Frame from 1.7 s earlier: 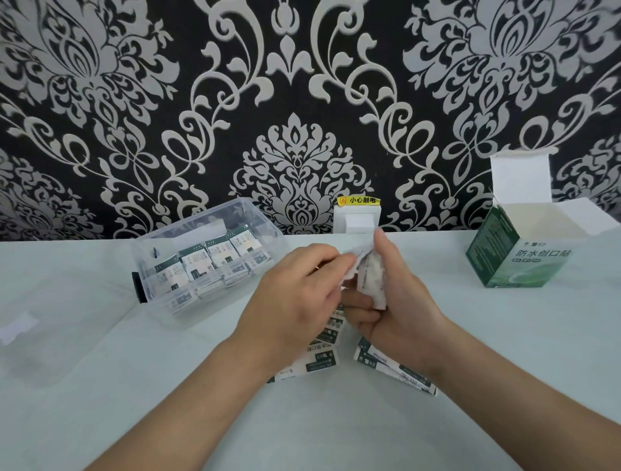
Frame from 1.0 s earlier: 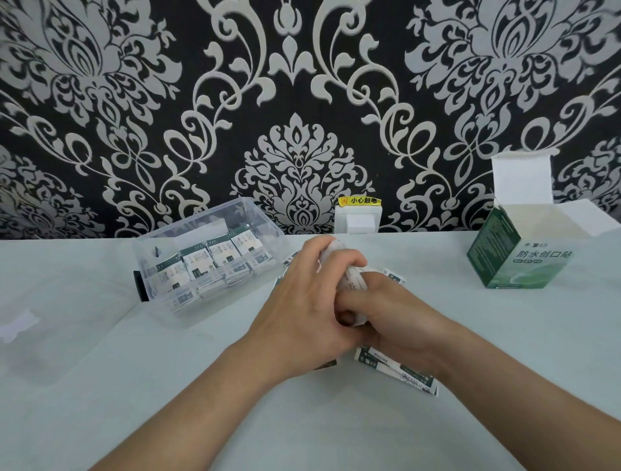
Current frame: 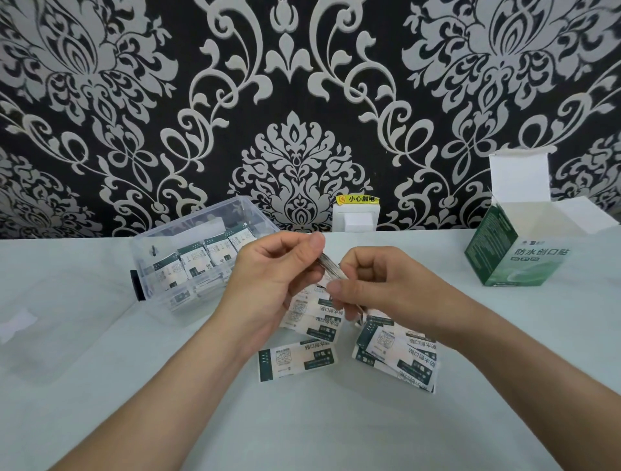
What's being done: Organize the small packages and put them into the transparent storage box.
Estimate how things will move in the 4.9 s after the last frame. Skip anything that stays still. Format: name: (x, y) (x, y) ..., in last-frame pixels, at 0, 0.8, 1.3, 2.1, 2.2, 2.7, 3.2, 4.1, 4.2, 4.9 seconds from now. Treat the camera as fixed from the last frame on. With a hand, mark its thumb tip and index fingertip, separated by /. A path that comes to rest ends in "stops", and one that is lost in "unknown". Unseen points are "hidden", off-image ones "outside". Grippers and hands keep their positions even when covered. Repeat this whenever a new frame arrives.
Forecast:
stack of white and green bandage packets: (340, 280) (338, 273) (343, 282) (181, 227) (178, 222) (172, 243) (184, 242) (179, 263) (179, 265) (188, 267)
left hand: (322, 244)/(328, 247) (371, 354)/(354, 201) (366, 331)/(366, 252) (189, 263)/(167, 183) (157, 230)/(148, 192) (143, 241)/(150, 226) (159, 243)/(148, 203) (137, 240)/(147, 222) (137, 240)/(147, 223) (164, 245)/(195, 244)
right hand: (325, 290)/(348, 293) (331, 279)/(323, 285) (330, 287)/(324, 288) (163, 241)/(179, 227) (161, 241)/(180, 227) (170, 250)/(158, 245) (187, 250)/(170, 219) (186, 258)/(178, 257) (187, 254)/(180, 261) (199, 241)/(184, 232)

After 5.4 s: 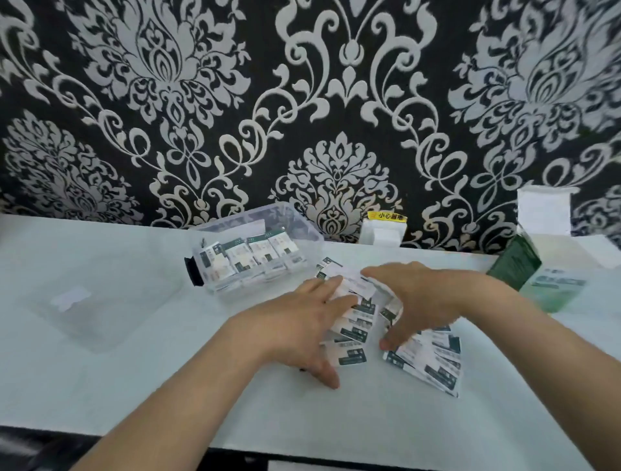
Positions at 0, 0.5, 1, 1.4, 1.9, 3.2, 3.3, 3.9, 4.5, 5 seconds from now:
stack of white and green bandage packets: (425, 354) (424, 336) (423, 333) (417, 330) (415, 318) (449, 275) (448, 286) (449, 298) (438, 331) (436, 306)
single white and green bandage packet: (336, 354) (346, 330) (356, 329) (370, 327) (370, 327) (370, 327) (370, 327) (370, 327) hidden hidden
left hand: (337, 378)/(357, 289) (360, 287)/(369, 264) (361, 289)/(350, 285) (342, 282)/(347, 284) (360, 271)/(369, 252) (445, 361)/(430, 301) (436, 354)/(425, 303) (414, 323)/(419, 303) (397, 337)/(420, 277) (389, 296)/(397, 245)
right hand: (377, 349)/(359, 267) (386, 308)/(377, 270) (388, 303)/(387, 262) (390, 293)/(386, 274) (383, 297)/(395, 287) (448, 269)/(436, 272) (439, 283)/(430, 282) (425, 308)/(434, 293) (429, 361)/(431, 332) (422, 328)/(405, 310)

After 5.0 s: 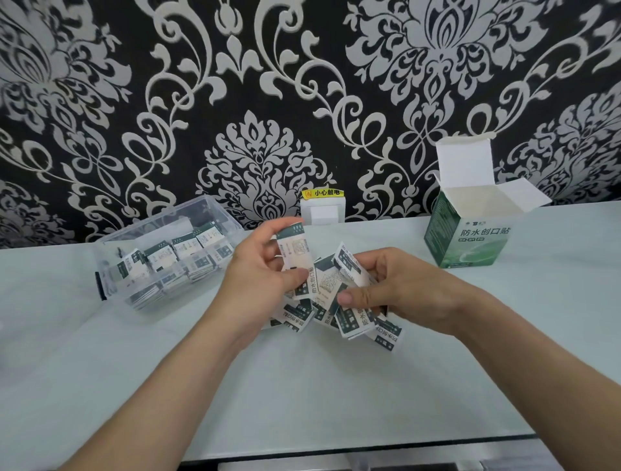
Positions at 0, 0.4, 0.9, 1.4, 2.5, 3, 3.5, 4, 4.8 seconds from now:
stack of white and green bandage packets: (335, 282) (323, 279) (313, 261) (319, 262) (327, 287) (347, 264) (357, 272) (327, 271) (337, 295)
left hand: (307, 276)/(306, 222) (313, 276)/(318, 235) (306, 248)/(309, 243) (335, 276)/(324, 226) (328, 308)/(349, 249) (272, 312)/(289, 273) (281, 314)/(284, 283) (279, 270)/(283, 275) (366, 346)/(355, 229)
right hand: (332, 306)/(323, 288) (331, 300)/(317, 289) (312, 266)/(301, 262) (294, 244)/(269, 275) (314, 285)/(291, 285) (319, 252)/(302, 231) (336, 263)/(331, 242) (314, 245)/(307, 261) (301, 276)/(297, 277)

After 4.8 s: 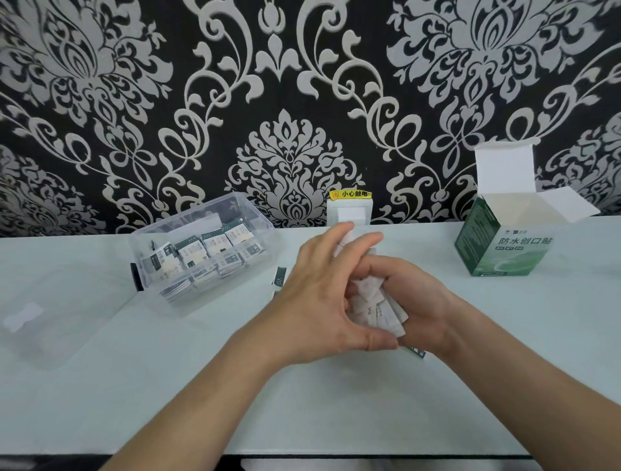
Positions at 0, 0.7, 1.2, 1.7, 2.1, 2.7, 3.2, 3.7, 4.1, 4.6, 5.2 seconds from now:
stack of white and green bandage packets: (374, 299) (373, 285) (353, 264) (337, 257) (343, 247) (335, 279) (337, 274) (298, 248) (237, 210) (198, 239) (193, 252)
left hand: (402, 353)/(394, 234) (403, 324)/(391, 236) (384, 304)/(372, 247) (328, 246)/(326, 234) (316, 233)/(333, 219) (318, 243)/(341, 236) (371, 326)/(368, 211) (329, 286)/(308, 222) (204, 191)/(203, 167) (156, 248)/(167, 249) (161, 246)/(170, 247)
right hand: (337, 278)/(333, 279) (360, 287)/(344, 268) (344, 291)/(323, 270) (341, 269)/(322, 270) (360, 248)/(336, 234) (327, 270)/(310, 281) (316, 274)/(309, 261) (281, 232)/(264, 239) (225, 212)/(243, 205) (185, 246)/(202, 232) (194, 252)/(194, 241)

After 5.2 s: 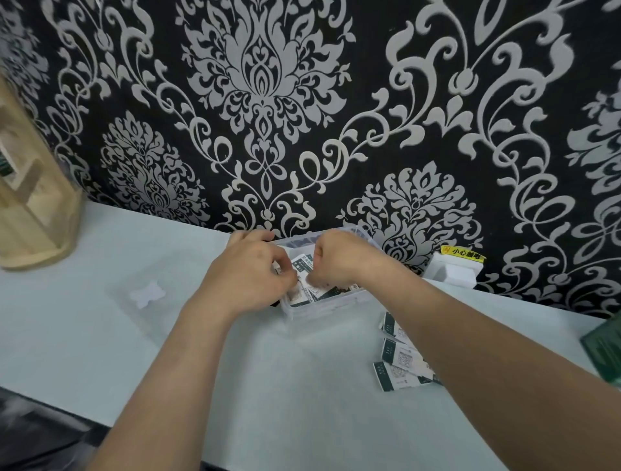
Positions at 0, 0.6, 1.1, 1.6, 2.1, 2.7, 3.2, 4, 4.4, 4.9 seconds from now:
bunch of white and green bandage packets: (529, 420) (529, 420) (529, 420) (529, 420) (510, 396) (507, 364) (512, 348) (508, 346) (514, 355) (505, 367)
single white and green bandage packet: (403, 375) (403, 375) (403, 375) (416, 385) (435, 399) (518, 419) stops
left hand: (294, 265)/(296, 266) (290, 265)/(301, 263) (296, 248)/(302, 248) (439, 368)/(439, 333) (439, 377)/(434, 323) (433, 375)/(427, 349) (480, 301)/(490, 309) (472, 313)/(478, 281) (487, 310)/(476, 293) (408, 361)/(403, 323)
right hand: (313, 277)/(318, 267) (311, 269)/(321, 263) (322, 249)/(320, 249) (450, 345)/(438, 302) (494, 418)/(466, 350) (483, 346)/(520, 376) (490, 330)/(488, 328) (475, 319)/(446, 317) (469, 326)/(455, 310) (463, 337)/(451, 332)

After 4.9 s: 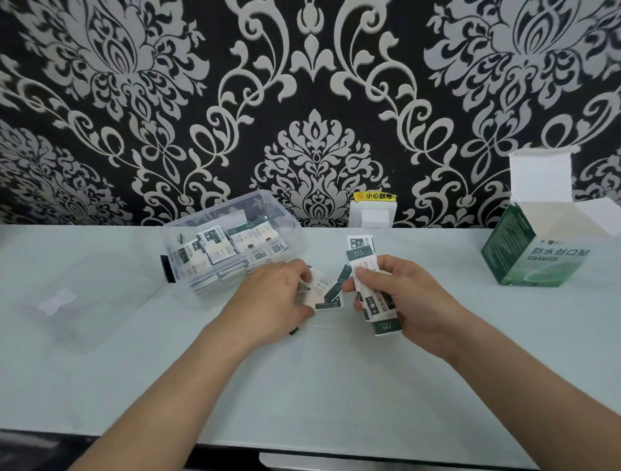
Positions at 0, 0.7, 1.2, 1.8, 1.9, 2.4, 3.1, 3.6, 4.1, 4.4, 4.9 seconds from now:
bunch of white and green bandage packets: (373, 285) (364, 278) (358, 296) (339, 267) (337, 268) (294, 271) (256, 246) (278, 235) (274, 225) (269, 217) (253, 237)
left hand: (317, 305)/(311, 271) (362, 274)/(367, 251) (387, 355)/(378, 232) (355, 269)/(348, 219) (334, 238)/(343, 225) (300, 208)/(294, 243) (324, 284)/(294, 186) (250, 224)/(227, 163) (266, 247)/(273, 238) (295, 258)/(285, 226) (290, 279)/(291, 211)
right hand: (354, 269)/(346, 268) (351, 245)/(329, 270) (338, 288)/(317, 270) (346, 282)/(331, 279) (345, 282)/(328, 285) (290, 278)/(295, 280) (256, 244)/(260, 246) (286, 245)/(276, 238) (280, 213)/(257, 226) (278, 203)/(259, 220) (251, 226)/(240, 242)

